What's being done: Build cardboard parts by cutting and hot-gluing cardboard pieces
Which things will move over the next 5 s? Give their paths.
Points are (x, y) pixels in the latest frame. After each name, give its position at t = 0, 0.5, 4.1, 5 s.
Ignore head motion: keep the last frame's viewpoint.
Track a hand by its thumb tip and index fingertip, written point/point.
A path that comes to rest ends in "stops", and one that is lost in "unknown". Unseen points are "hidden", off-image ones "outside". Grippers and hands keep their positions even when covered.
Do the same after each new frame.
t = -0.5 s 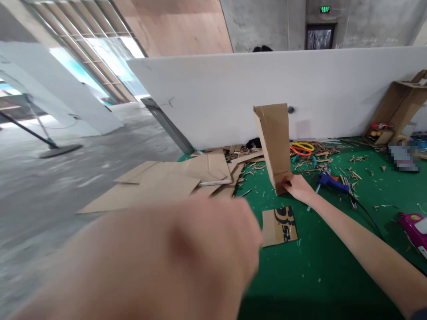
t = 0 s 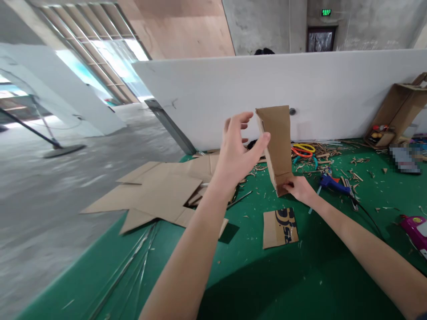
L-shaped cardboard sheet: (170, 217) (170, 217) hidden (272, 221)
small cardboard square with black print: (280, 228) (280, 228) (293, 229) (320, 203)
left hand: (266, 136)/(253, 116) (274, 152)/(263, 125) unknown
right hand: (284, 186)/(283, 188) (284, 185)/(283, 187) (299, 219)/(294, 203) (317, 202)/(315, 192)

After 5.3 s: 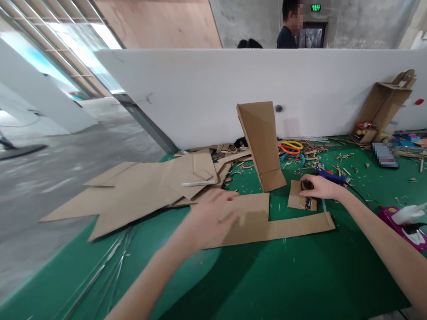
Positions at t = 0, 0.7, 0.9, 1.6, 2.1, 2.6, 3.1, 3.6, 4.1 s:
L-shaped cardboard sheet: (255, 224) (256, 223) (269, 239) (287, 254) (280, 247) (280, 247) (280, 248) (280, 257) (272, 251)
small cardboard square with black print: (303, 196) (301, 196) (300, 194) (301, 198) (292, 209) (294, 212) (296, 197) (303, 177) (290, 202)
left hand: (240, 213)/(239, 201) (288, 255)/(287, 250) (303, 287)/(299, 277) (275, 239)/(275, 212) (268, 232)/(269, 209) (259, 253)/(261, 208) (259, 253)/(258, 207) (262, 247)/(259, 215) (249, 216)/(246, 222)
right hand: (300, 195)/(299, 183) (299, 191)/(300, 184) (299, 190)/(299, 180) (301, 196)/(296, 184) (293, 206)/(285, 193) (296, 210)/(290, 197) (298, 196)/(292, 184) (308, 174)/(307, 166) (299, 189)/(293, 183)

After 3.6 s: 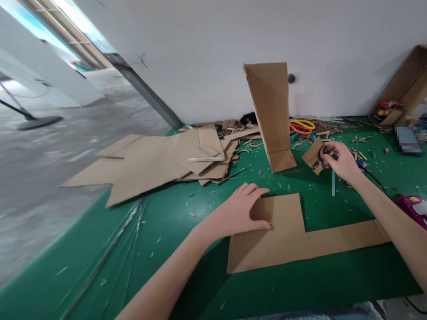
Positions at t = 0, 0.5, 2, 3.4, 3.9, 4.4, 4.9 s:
L-shaped cardboard sheet: (291, 236) (283, 230) (288, 220) (289, 221) (289, 225) stops
small cardboard square with black print: (316, 157) (305, 183) (291, 190) (295, 192) (294, 195) stops
left hand: (272, 226)/(269, 194) (259, 194)/(255, 200) (274, 181)/(266, 186) (280, 185)/(274, 185) (285, 204)/(283, 180) (285, 205)/(283, 185) (281, 204)/(282, 193)
right hand: (323, 155)/(322, 146) (317, 169)/(309, 162) (297, 181)/(289, 166) (293, 192)/(288, 183) (293, 195)/(288, 186) (311, 177)/(312, 178) (223, 184)/(219, 173)

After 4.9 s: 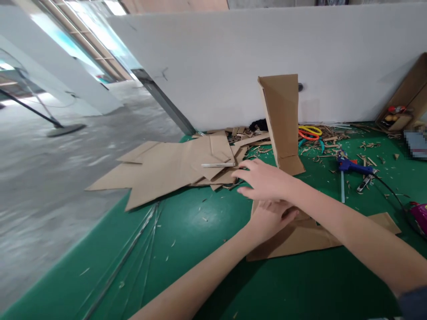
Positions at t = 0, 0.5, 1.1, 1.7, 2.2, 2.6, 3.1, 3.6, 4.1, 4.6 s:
white marker pen: (218, 164) (229, 160) (320, 177) (322, 179) (328, 182) (332, 205) (325, 215) (319, 218) (311, 185) (291, 190)
small translucent pen cap: hidden hidden (306, 182) (309, 177) (314, 181) (316, 180) (316, 180) (316, 180) hidden hidden
left hand: (293, 209)/(293, 198) (295, 209)/(296, 199) (296, 210)/(298, 209) (296, 210)/(298, 209) (297, 209)/(298, 209) (296, 210)/(298, 208) (296, 210)/(298, 208) (296, 210)/(297, 207) (286, 217)/(295, 206) (284, 219)/(293, 209)
right hand: (239, 189)/(234, 178) (233, 165)/(230, 167) (328, 172)/(331, 169) (319, 182)/(311, 177) (317, 181)/(319, 180) (330, 205)/(325, 202) (337, 217)/(326, 220) (327, 215)/(324, 220) (316, 191)/(308, 191) (296, 194)/(290, 200)

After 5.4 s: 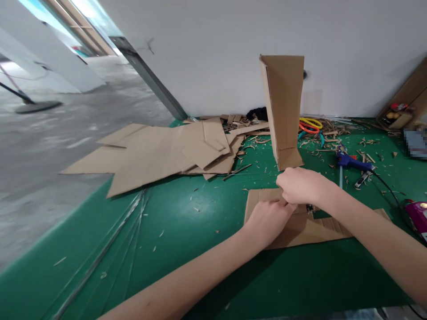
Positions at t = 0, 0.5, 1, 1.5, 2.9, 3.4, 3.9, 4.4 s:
small cardboard square with black print: (302, 207) (299, 202) (301, 223) (276, 196) (245, 163) stops
white marker pen: (299, 171) (303, 164) (318, 170) (323, 166) (303, 188) (307, 199) (184, 141) (223, 152)
small translucent pen cap: hidden hidden hidden hidden (286, 184) (296, 199) (251, 179) (217, 164)
left hand: (281, 211)/(288, 210) (295, 216)/(291, 212) (300, 250)/(311, 208) (272, 210)/(283, 185) (286, 188)/(288, 184) (289, 200)/(298, 201) (188, 137)/(187, 135) (229, 164)/(223, 163)
right hand: (293, 191)/(287, 195) (310, 171)/(297, 164) (321, 176)/(310, 172) (320, 174)/(309, 166) (303, 193)/(294, 188) (299, 206)/(288, 194) (322, 173)/(317, 163) (320, 164)/(316, 159)

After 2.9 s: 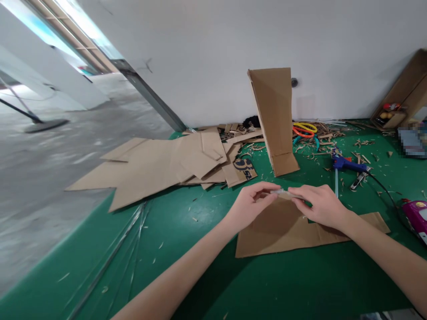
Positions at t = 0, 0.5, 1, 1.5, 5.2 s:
white marker pen: (292, 195) (295, 206) (178, 156) (216, 164) (231, 163)
small translucent pen cap: (277, 191) (286, 206) (244, 189) (211, 176) (228, 176)
scissors with orange and yellow handles: (302, 131) (302, 131) (302, 131) (302, 131) (331, 161)
left hand: (278, 195)/(281, 190) (280, 207)/(290, 207) (181, 150)/(181, 148) (223, 173)/(218, 172) unknown
right hand: (295, 199)/(287, 194) (290, 212)/(280, 201) (315, 177)/(311, 167) (313, 168)/(309, 163) (318, 169)/(330, 174)

